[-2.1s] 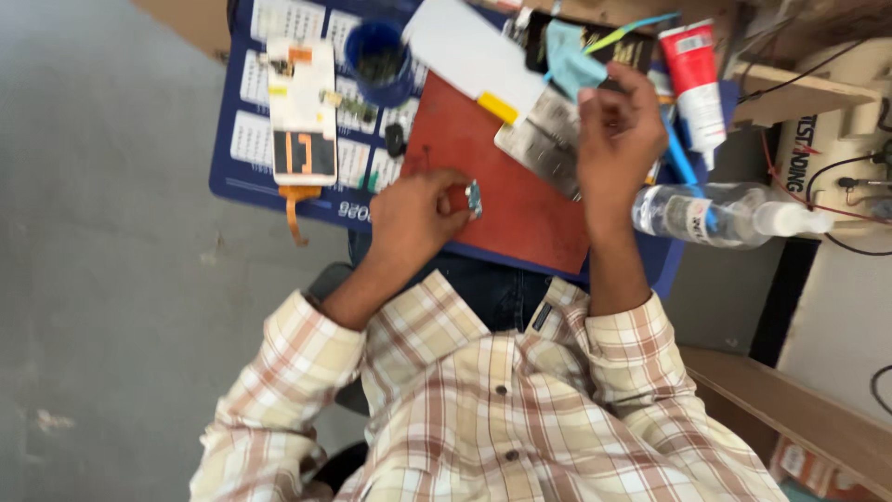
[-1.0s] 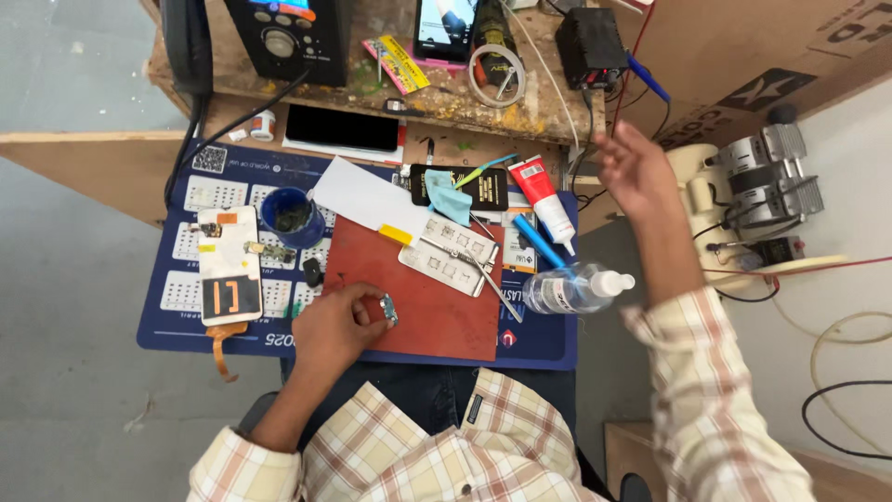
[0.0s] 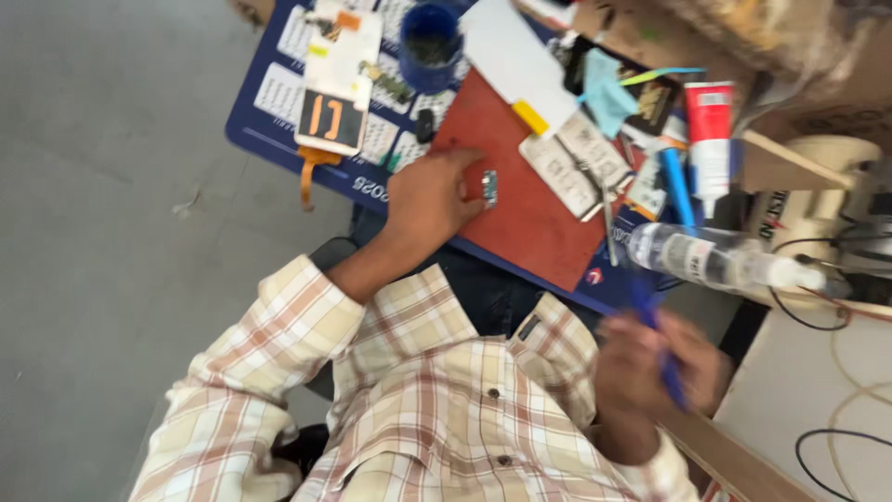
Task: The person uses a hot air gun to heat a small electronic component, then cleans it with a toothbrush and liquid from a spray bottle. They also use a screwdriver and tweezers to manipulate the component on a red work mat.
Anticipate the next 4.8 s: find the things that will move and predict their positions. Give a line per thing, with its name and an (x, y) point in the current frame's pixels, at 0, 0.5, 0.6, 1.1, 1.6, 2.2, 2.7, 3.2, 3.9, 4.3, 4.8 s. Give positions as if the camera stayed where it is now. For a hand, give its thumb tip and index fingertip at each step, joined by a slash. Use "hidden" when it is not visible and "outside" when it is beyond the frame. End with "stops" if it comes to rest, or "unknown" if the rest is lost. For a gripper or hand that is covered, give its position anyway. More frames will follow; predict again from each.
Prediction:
blue-handled soldering iron: (652, 323) (538, 246) (535, 249) (527, 251) (591, 287) (728, 332) (748, 335) (779, 327) (525, 205) (540, 210) (567, 209)
metal tweezers: (626, 151) (626, 151) (626, 151) (626, 151) (626, 151) (626, 151) hidden hidden (456, 194) (480, 203) (434, 177)
left hand: (482, 205)/(480, 162) (488, 216)/(482, 163) (488, 218)/(482, 167) (486, 217)/(483, 178) (486, 207)/(482, 171) (596, 248)/(594, 239) unknown
right hand: (640, 306)/(643, 303) (546, 261)/(552, 259) (541, 261)/(548, 258) (533, 266)/(540, 263) (601, 308)/(610, 298) (733, 377)/(737, 365) (742, 375)/(748, 363) (734, 381)/(730, 338) (477, 240)/(501, 232) (496, 244)/(522, 234) (566, 232)/(573, 202)

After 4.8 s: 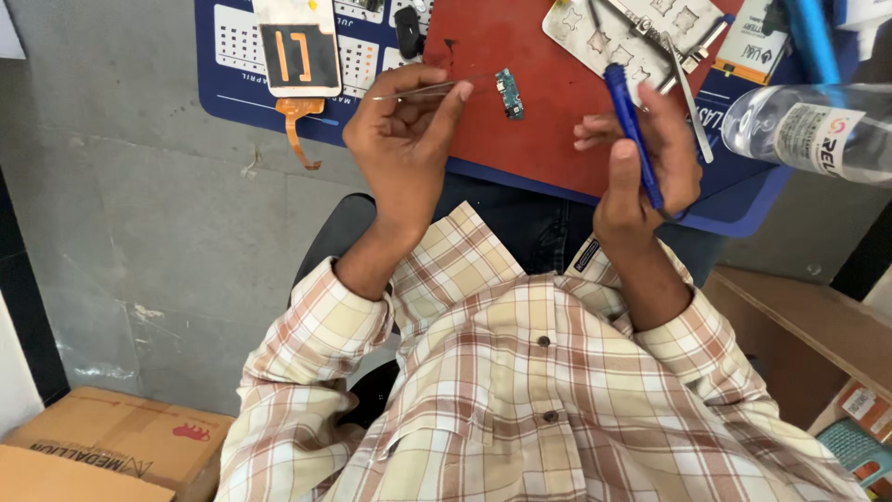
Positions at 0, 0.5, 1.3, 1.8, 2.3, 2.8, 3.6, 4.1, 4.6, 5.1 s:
blue-handled soldering iron: (624, 109) (610, 110) (597, 125) (565, 149) (566, 150) (562, 150) (589, 138) (603, 122) (588, 137) (584, 137)
metal tweezers: (429, 91) (436, 97) (442, 106) (435, 97) (438, 96) (446, 92) (456, 83) (450, 81) (454, 87) (456, 90)
left hand: (460, 90)/(436, 71) (463, 98)/(444, 86) (479, 96)/(463, 87) (473, 93)/(459, 84) (474, 90)/(459, 84) (479, 88)/(464, 85) (488, 83)/(472, 80) (487, 75)/(471, 69) (490, 83)/(475, 74) (489, 86)/(475, 77)
right hand: (628, 139)/(643, 87) (619, 137)/(619, 97) (598, 137)/(601, 115) (565, 157)/(573, 148) (563, 158)/(570, 148) (561, 155)/(567, 145) (585, 150)/(586, 124) (597, 131)/(600, 110) (587, 146)/(600, 145) (578, 146)/(596, 146)

